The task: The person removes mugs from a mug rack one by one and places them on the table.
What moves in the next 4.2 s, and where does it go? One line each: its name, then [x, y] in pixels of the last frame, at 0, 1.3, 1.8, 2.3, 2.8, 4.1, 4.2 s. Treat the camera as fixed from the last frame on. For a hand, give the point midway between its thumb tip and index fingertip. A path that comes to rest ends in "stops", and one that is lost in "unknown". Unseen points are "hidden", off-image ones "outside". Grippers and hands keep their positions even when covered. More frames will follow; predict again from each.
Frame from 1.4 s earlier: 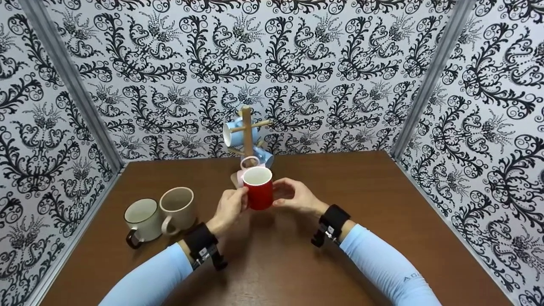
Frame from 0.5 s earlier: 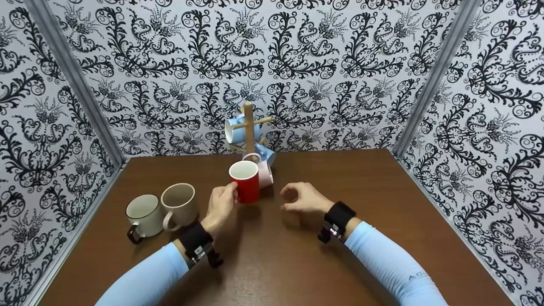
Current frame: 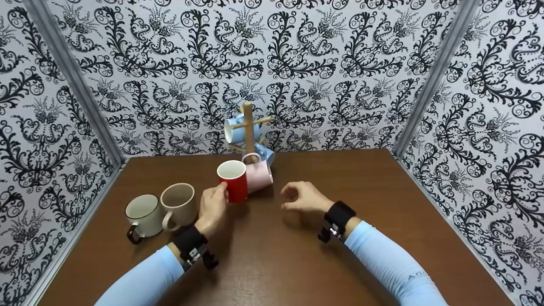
red mug: [233, 181] [218, 192] [217, 195] [216, 200] stops
left hand: [229, 194] [214, 206] [212, 210] [211, 213] [209, 216] stops

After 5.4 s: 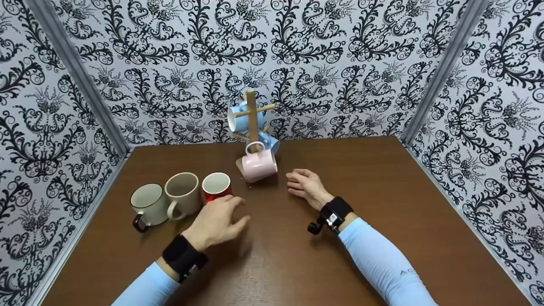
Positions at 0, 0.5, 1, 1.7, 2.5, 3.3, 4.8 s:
left hand: [247, 213] [256, 222] [265, 228] [266, 232] [269, 238] stops
right hand: [294, 175] [289, 167] [280, 165] [272, 157] [262, 163] [268, 160] [272, 149]

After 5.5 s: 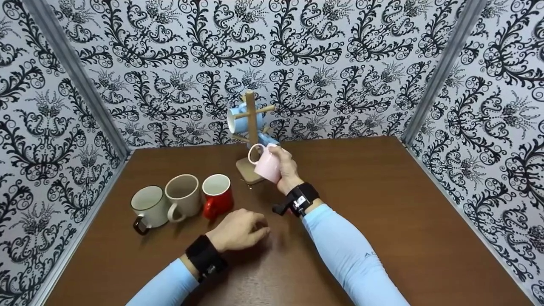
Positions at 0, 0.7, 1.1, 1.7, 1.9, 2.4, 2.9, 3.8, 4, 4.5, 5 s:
pink mug: [269, 164] [271, 167] [275, 169] [279, 173] [279, 176] [281, 181] [280, 187] [279, 191] stops
left hand: [269, 232] [264, 217] [261, 210] [260, 205] [261, 203] [259, 198] [256, 188] [258, 193] [258, 196] stops
right hand: [272, 151] [274, 155] [276, 157] [278, 162] [277, 164] [277, 170] [275, 178] [272, 184] stops

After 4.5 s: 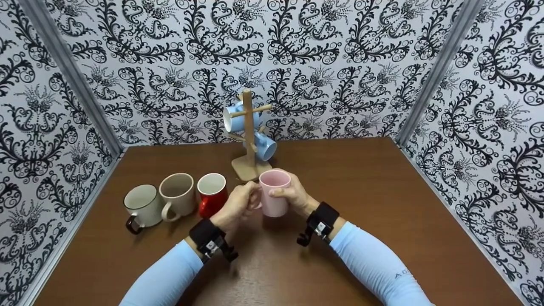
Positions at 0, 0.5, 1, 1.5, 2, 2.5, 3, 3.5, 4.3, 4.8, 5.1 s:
pink mug: [275, 192] [275, 192] [275, 192] [272, 190] [269, 188] [263, 186] [259, 184] [255, 183] [247, 183] [244, 184] [243, 185]
left hand: [257, 196] [257, 197] [257, 199] [256, 198] [254, 197] [251, 196] [249, 198] [249, 198] [242, 199] stops
right hand: [270, 186] [268, 187] [269, 187] [268, 193] [272, 197] [276, 201] [281, 200] [285, 200] stops

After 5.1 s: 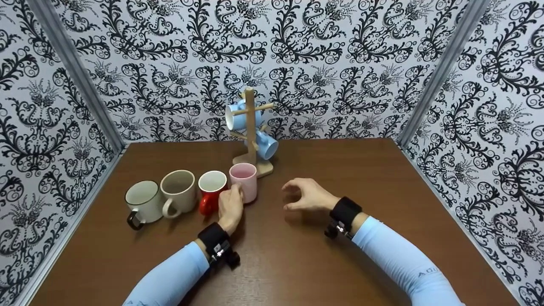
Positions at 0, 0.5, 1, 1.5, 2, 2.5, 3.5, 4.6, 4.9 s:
light blue mug: [240, 116] [240, 116] [240, 116] [240, 116] [240, 116] [240, 116] [256, 115] [262, 116] [264, 116]
left hand: [240, 196] [243, 197] [246, 202] [248, 204] [236, 184] [235, 117] [246, 121] [248, 118] [252, 116]
right hand: [286, 201] [286, 201] [283, 200] [284, 195] [289, 155] [287, 110] [264, 110] [268, 113] [271, 116]

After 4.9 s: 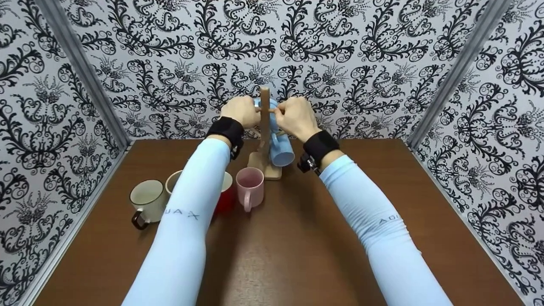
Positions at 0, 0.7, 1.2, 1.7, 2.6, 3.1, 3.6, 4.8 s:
light blue mug: [272, 116] [273, 109] [274, 106] [281, 119] [289, 121] [293, 122] stops
light blue mug: [281, 150] [283, 151] [281, 155] [285, 153] [285, 153] [288, 157] stops
left hand: [259, 116] [260, 115] [259, 114] [258, 112] [283, 116] [283, 118] [276, 115] [286, 199]
right hand: [279, 116] [281, 118] [279, 120] [290, 111] [290, 104] [292, 101] [301, 103] [296, 121]

